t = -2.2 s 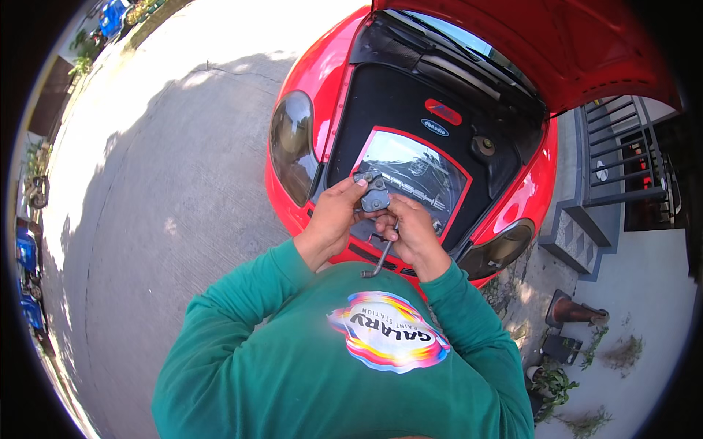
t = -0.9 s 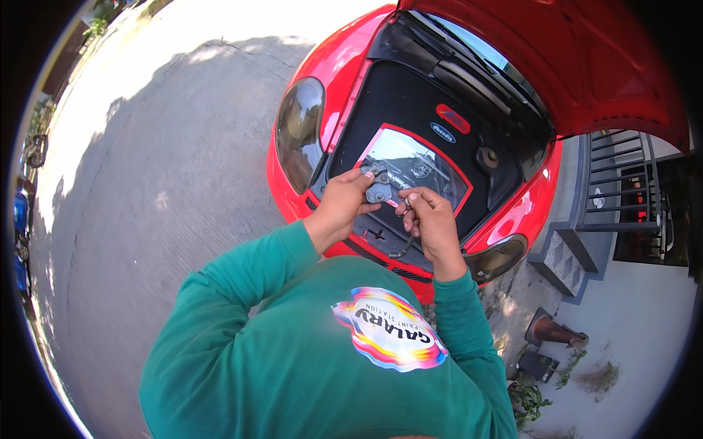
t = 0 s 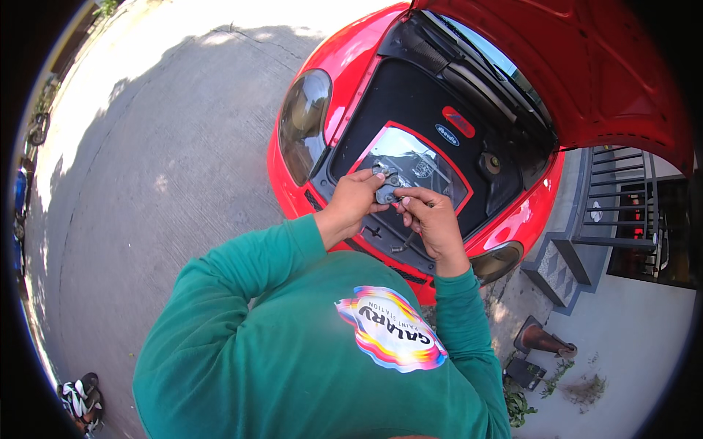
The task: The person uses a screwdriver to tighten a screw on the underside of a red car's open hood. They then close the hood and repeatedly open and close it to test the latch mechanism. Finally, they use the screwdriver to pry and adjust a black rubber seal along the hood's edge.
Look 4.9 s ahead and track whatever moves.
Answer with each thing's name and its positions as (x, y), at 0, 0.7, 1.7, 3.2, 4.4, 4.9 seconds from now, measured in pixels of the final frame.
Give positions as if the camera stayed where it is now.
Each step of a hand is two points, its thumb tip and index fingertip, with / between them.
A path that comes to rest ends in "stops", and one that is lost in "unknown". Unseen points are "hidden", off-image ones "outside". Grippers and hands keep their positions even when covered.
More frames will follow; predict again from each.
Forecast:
dark metal hood latch: (386, 188) (386, 189) (378, 184) (436, 169) (602, 87) (619, 50)
L-shaped metal socket wrench: (410, 236) (411, 226) (406, 214) (445, 200) (591, 149) (612, 100)
left hand: (381, 174)/(390, 181) (385, 177)/(394, 180) (377, 175)/(384, 179) (428, 154)/(438, 157) (599, 74)/(599, 74) (620, 42)/(619, 42)
right hand: (406, 200)/(396, 194) (394, 199)/(392, 196) (395, 197)/(391, 193) (434, 190)/(440, 171) (618, 112)/(619, 92) (637, 70)/(640, 61)

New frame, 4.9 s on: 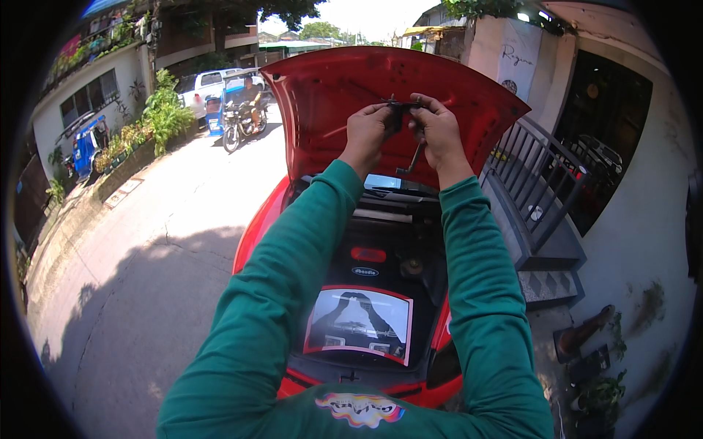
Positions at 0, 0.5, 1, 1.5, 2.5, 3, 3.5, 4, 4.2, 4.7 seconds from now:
dark metal hood latch: (394, 112) (403, 86) (402, 80) (405, 78) (403, 75) (404, 76) (405, 77) (409, 80) (403, 79) (406, 72)
L-shaped metal socket wrench: (416, 155) (418, 128) (411, 123) (409, 120) (412, 124) (411, 125) (408, 124) (411, 121) (412, 124) (398, 110)
left hand: (390, 106)/(392, 105) (396, 82)/(397, 81) (393, 77)/(392, 78) (393, 74)/(388, 80) (399, 75)/(396, 84) (400, 74)/(395, 82) (397, 75)/(394, 83) (399, 77)/(394, 84) (394, 85)/(395, 90) (404, 137)/(408, 138)
right hand: (414, 109)/(414, 97) (415, 86)/(420, 81) (412, 81)/(416, 80) (413, 76)/(416, 77) (419, 77)/(416, 79) (422, 77)/(416, 81) (423, 77)/(417, 82) (424, 78)/(417, 79) (420, 84)/(417, 87) (392, 114)/(386, 119)

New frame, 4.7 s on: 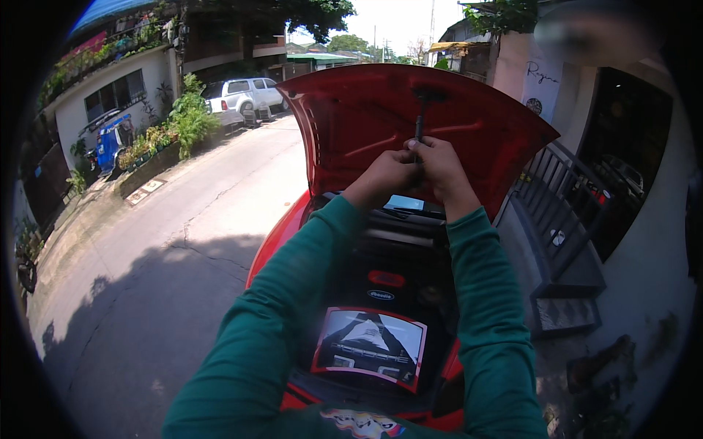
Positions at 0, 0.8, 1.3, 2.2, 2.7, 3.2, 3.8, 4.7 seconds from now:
L-shaped metal socket wrench: (418, 134) (415, 122) (408, 119) (412, 119) (405, 120) (409, 115) (408, 116) (413, 123)
left hand: (424, 165)/(428, 166) (421, 127)/(416, 134) (416, 122)/(413, 127) (422, 122)/(415, 128) (414, 118)/(410, 125) (413, 114)/(410, 122) (413, 122)/(409, 128) (416, 116)/(416, 124)
right hand: (413, 139)/(406, 143) (414, 142)/(423, 146) (414, 145)/(399, 148) (401, 140)/(407, 141) (417, 137)/(406, 141) (417, 136)/(398, 134) (403, 138)/(400, 139) (409, 136)/(404, 142)

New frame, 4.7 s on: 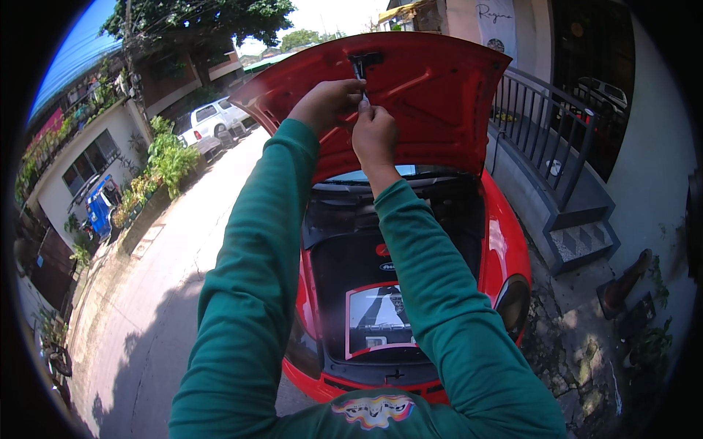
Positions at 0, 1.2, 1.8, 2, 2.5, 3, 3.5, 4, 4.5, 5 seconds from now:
L-shaped metal socket wrench: (361, 90) (364, 109) (382, 82) (379, 80) (377, 81) (380, 84) stops
left hand: (361, 83)/(366, 91) (364, 113)/(373, 115) (386, 80)/(393, 90) (387, 80)/(392, 91) (384, 76)/(391, 86) (389, 78)/(393, 91) (385, 73)/(392, 85) (389, 80)/(392, 89) (388, 79)/(392, 91) (389, 76)/(393, 86)
right hand: (360, 103)/(359, 110) (366, 126)/(366, 125) (401, 96)/(386, 96) (393, 105)/(389, 107) (393, 96)/(381, 96) (385, 99)/(377, 99) (397, 101)/(386, 101) (394, 96)/(384, 98) (386, 100)/(380, 103) (396, 96)/(385, 98)

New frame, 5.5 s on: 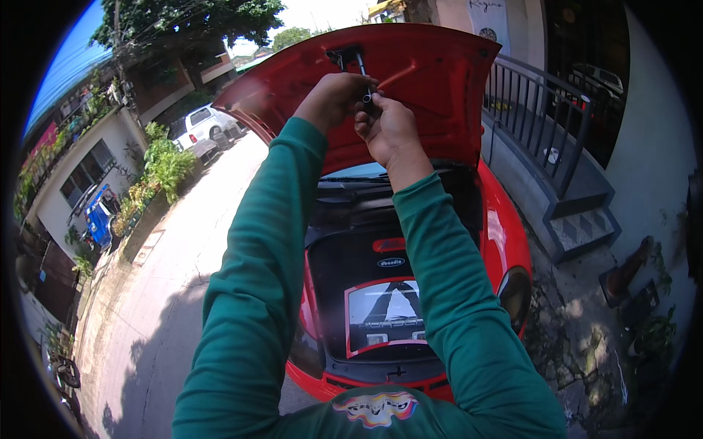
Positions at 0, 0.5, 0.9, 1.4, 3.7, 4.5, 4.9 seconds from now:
dark metal hood latch: (345, 55) (345, 55) (345, 55) (345, 55) (345, 55) (345, 55) (349, 102)
L-shaped metal socket wrench: (365, 80) (363, 81) (368, 81) (369, 79) (348, 81) (332, 98) (375, 261)
red car hood: (368, 93) (368, 93) (368, 93) (368, 93) (368, 93) (361, 94) (365, 121)
left hand: (369, 73)/(374, 83) (370, 75)/(374, 83) (370, 78)/(374, 85) (371, 80)/(372, 83) (348, 76)/(356, 85) (314, 49)/(304, 33) (316, 114)/(300, 93)
right hand: (376, 95)/(366, 98) (373, 97)/(367, 100) (371, 98)/(358, 100) (360, 103)/(375, 100) (343, 97)/(352, 93) (342, 110)/(330, 105) (378, 267)/(371, 268)

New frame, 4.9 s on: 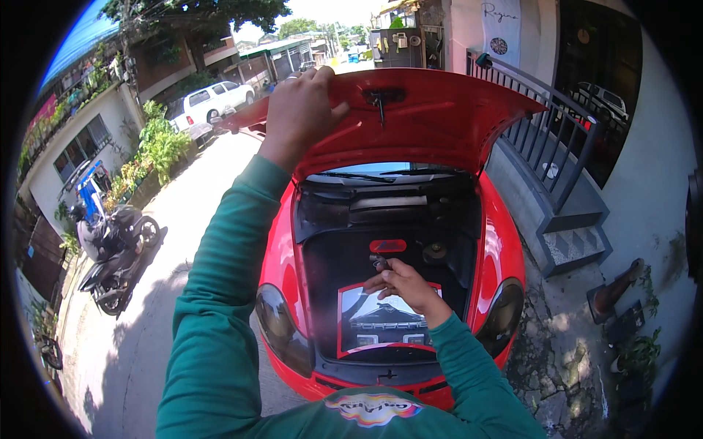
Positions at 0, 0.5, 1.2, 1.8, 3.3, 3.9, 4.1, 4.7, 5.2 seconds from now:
dark metal hood latch: (383, 98) (385, 217) stops
L-shaped metal socket wrench: (381, 264) (419, 361) (420, 251) (406, 214) (372, 209) (376, 210) (374, 210) (376, 213) (361, 218)
red car hood: (387, 119) (383, 190) (383, 192) (381, 184) stops
left hand: (340, 105)/(326, 80) (344, 213)/(327, 196) (351, 226)/(350, 185) (351, 212)/(346, 173) (351, 217)/(352, 169) (353, 221)/(351, 170) stops
right hand: (383, 271)/(376, 271) (418, 361)/(420, 355) (419, 260)/(422, 251) (408, 221)/(415, 210) (381, 213)/(364, 195) (375, 214)/(398, 201) (372, 215)/(410, 194) (372, 216)/(412, 198) (386, 216)/(369, 224)

